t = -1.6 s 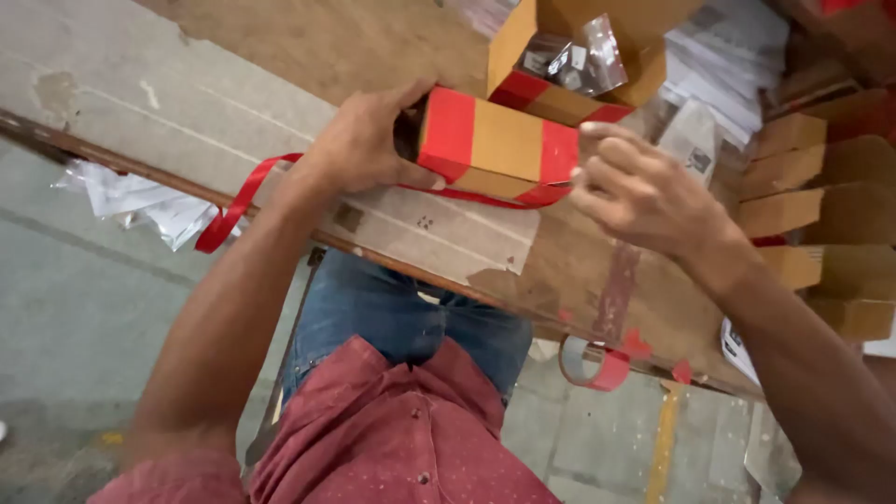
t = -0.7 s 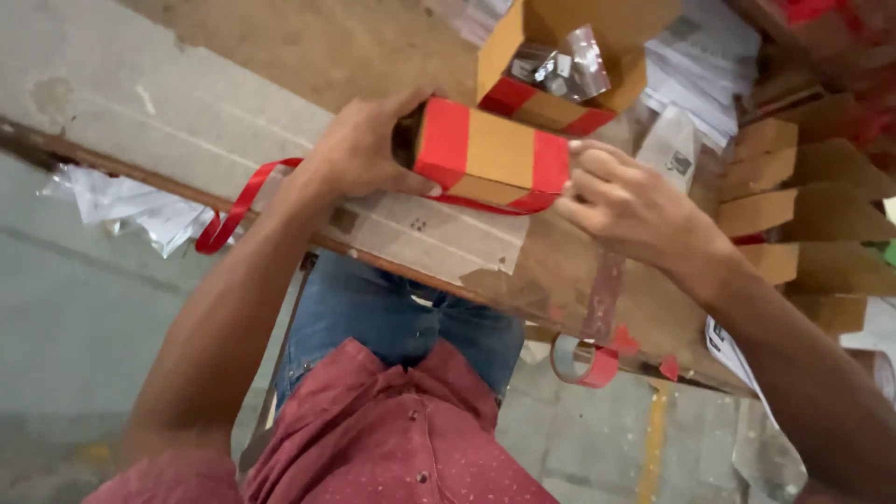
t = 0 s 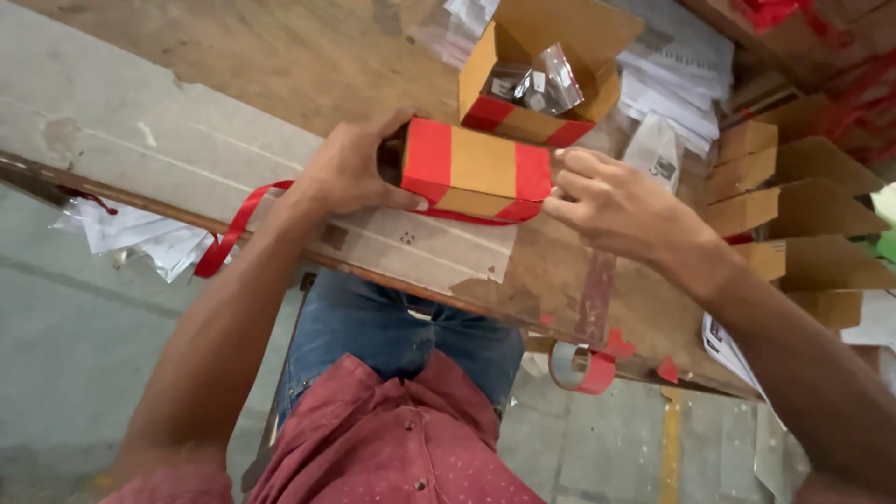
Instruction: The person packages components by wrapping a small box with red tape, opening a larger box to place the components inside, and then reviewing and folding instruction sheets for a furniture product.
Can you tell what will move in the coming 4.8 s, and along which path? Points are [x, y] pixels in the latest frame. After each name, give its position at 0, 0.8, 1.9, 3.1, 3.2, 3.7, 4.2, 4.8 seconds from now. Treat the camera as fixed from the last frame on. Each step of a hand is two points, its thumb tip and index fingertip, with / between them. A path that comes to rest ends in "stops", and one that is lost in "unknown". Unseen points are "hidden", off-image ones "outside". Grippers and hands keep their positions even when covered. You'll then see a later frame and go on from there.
small cardboard box with red tape and ribbon: [476, 171] [470, 174] [503, 189] stops
metal cutter blade: hidden [611, 208] [563, 229] [565, 224] [566, 224] [553, 224] [546, 251] [545, 255]
left hand: [420, 206]/[420, 119] [414, 210]/[415, 100] [493, 272]/[465, 202] [500, 273]/[481, 203] stops
right hand: [574, 213]/[563, 208] [635, 217]/[628, 200] [579, 223]/[572, 217] [581, 218]/[572, 213] [582, 219]/[573, 213] [550, 225]/[542, 215] [542, 253]/[537, 261] [540, 258]/[533, 269]

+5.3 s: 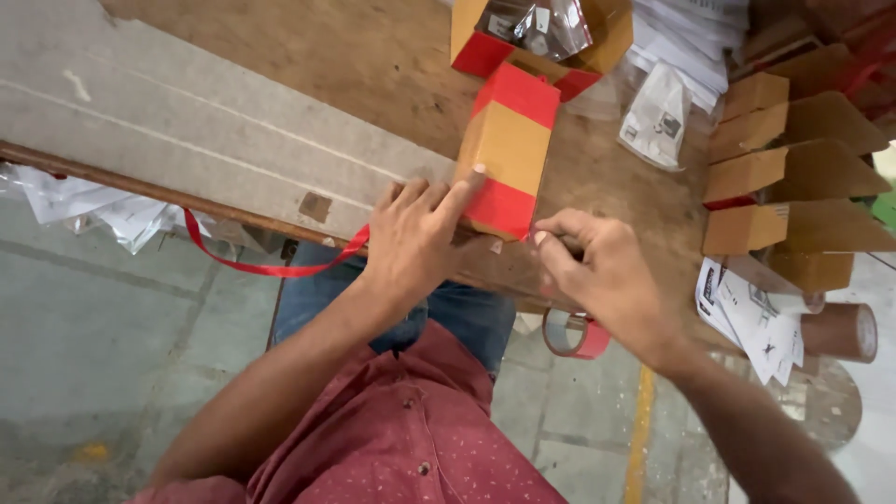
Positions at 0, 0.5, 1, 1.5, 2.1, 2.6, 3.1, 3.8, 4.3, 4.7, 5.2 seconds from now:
small cardboard box with red tape and ribbon: [507, 150] [508, 152] [521, 139] [541, 140] [548, 138] [478, 144] [414, 104] [401, 100] stops
metal cutter blade: [546, 239] [538, 245] [572, 281] [571, 297] [573, 297] [577, 287] [556, 205] [509, 169] stops
left hand: [495, 247]/[479, 171] [494, 248]/[479, 169] [514, 255]/[537, 228] [514, 251]/[545, 228] [533, 230]/[543, 216] [410, 208]/[447, 129] [423, 172]/[445, 144] [428, 174]/[435, 131] [416, 166]/[432, 129] stops
right hand: [538, 244]/[529, 243] [538, 275]/[545, 250] [581, 302]/[585, 283] [577, 313]/[579, 297] [578, 317]/[578, 299] [584, 314]/[587, 291] [580, 218]/[584, 212] [556, 198]/[537, 160] [554, 188]/[518, 155] [556, 186]/[513, 155] [501, 167]/[473, 150]

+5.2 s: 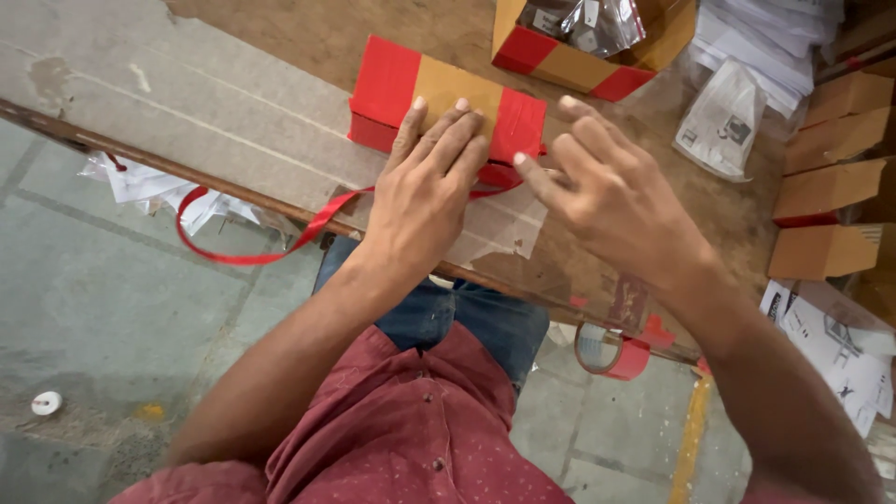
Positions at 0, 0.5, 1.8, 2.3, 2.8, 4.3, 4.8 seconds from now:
small cardboard box with red tape and ribbon: [449, 109] [449, 113] [451, 120] [462, 113] [464, 119] [501, 127] [506, 128]
metal cutter blade: [555, 171] [562, 172] [608, 151] [610, 185] stops
left hand: [466, 173]/[482, 136] [460, 172]/[482, 136] [464, 172]/[481, 156] [462, 175]/[488, 147] [464, 195]/[491, 162] [449, 146]/[412, 84] [456, 117]/[439, 75]
right hand: [548, 176]/[519, 158] [575, 188]/[532, 168] [622, 184]/[624, 141] [574, 198]/[664, 77] [528, 181]/[515, 102] [608, 89]/[592, 67] [548, 174]/[633, 116]

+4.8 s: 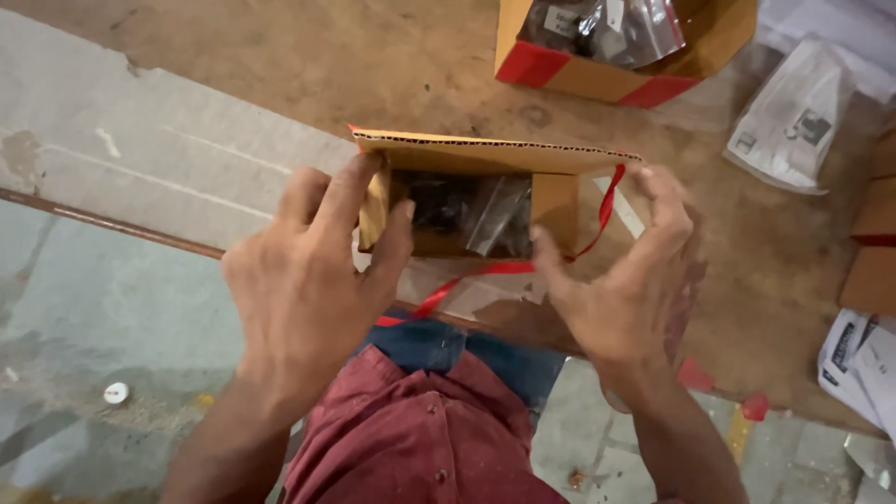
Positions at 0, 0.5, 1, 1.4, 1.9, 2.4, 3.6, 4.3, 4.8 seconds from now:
small cardboard box with red tape and ribbon: [473, 200] [474, 197] [474, 210] [457, 205] [498, 241] stops
white furniture instruction sheets: [875, 378] [875, 378] [875, 378] [875, 378] [875, 378] [895, 407] [865, 395] [841, 399] [855, 420]
open cardboard box with hardware bags: [871, 280] [871, 280] [871, 280] [871, 280] [871, 280] [871, 280] [832, 254] [835, 261] [849, 260]
left hand: [401, 205]/[373, 158] [410, 211]/[379, 155] [455, 281]/[455, 241] [490, 309]/[487, 232] [587, 417]/[601, 415] [818, 497]/[867, 501] [852, 360]/[880, 352] [856, 351]/outside [857, 357]/outside
right hand: [538, 235]/[644, 175] [527, 221]/[629, 153] [590, 277]/[685, 257] [706, 347]/[732, 342] outside [867, 474]/outside [829, 450]/[849, 435] [788, 459]/[815, 451] outside

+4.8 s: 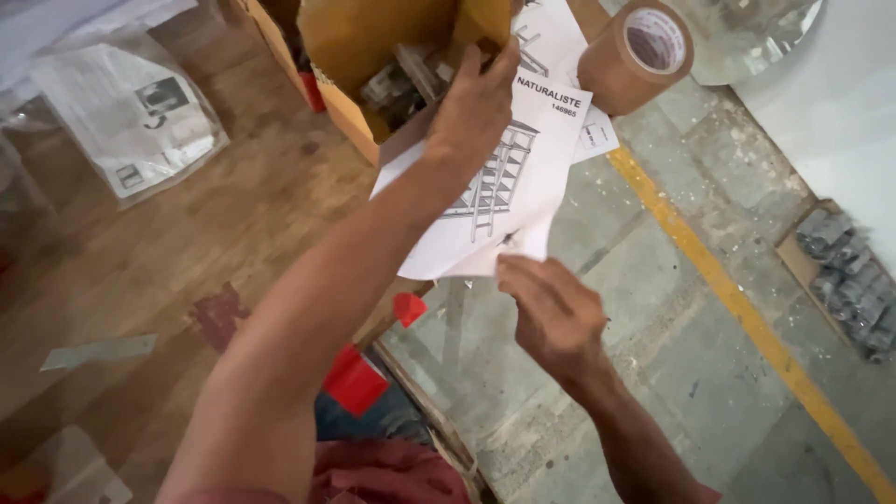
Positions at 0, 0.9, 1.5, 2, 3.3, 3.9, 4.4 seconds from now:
white furniture instruction sheets: [490, 175] [498, 185] [510, 223] [619, 247] [222, 468] [215, 478] outside
open cardboard box with hardware bags: [406, 67] [434, 53] [421, 66] [403, 9] stops
left hand: [483, 114]/[497, 75] [511, 109]/[521, 76] [505, 110]/[521, 95] [478, 213]/[534, 141] outside outside outside
right hand: [508, 291]/[500, 271] [508, 289]/[512, 231] [552, 287]/[558, 274] [733, 310]/[737, 295] outside [131, 473]/[86, 448] outside

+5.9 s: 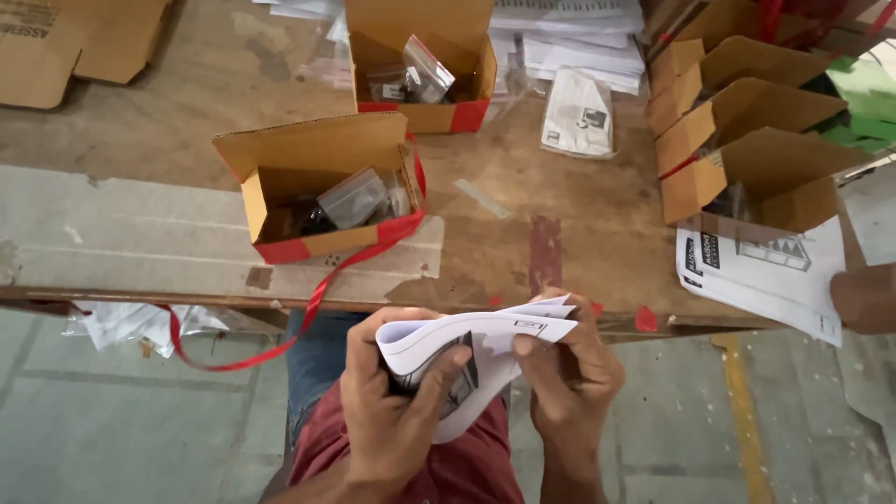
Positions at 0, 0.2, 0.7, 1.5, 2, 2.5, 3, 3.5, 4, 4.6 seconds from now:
white furniture instruction sheets: [469, 357] [473, 363] [471, 351] [443, 357] [412, 344] [489, 393] [503, 334] [452, 305] [464, 381] [457, 341]
left hand: [461, 355]/[416, 315] [468, 357]/[411, 314] [448, 356]/[420, 320] [395, 331]/[405, 315] [451, 374]/[439, 344] [451, 405]/[454, 376] [347, 423]/[351, 388] [386, 319]/[386, 313] [384, 363]/[400, 357] [391, 306]/[415, 292]
right hand: [516, 337]/[522, 324] [557, 333]/[545, 337] [545, 324]/[572, 326] [521, 312]/[529, 303] [459, 342]/[463, 335] [544, 323]/[544, 321] [584, 269]/[581, 268] [498, 301]/[506, 265] [514, 330]/[509, 332] [523, 330]/[517, 322]

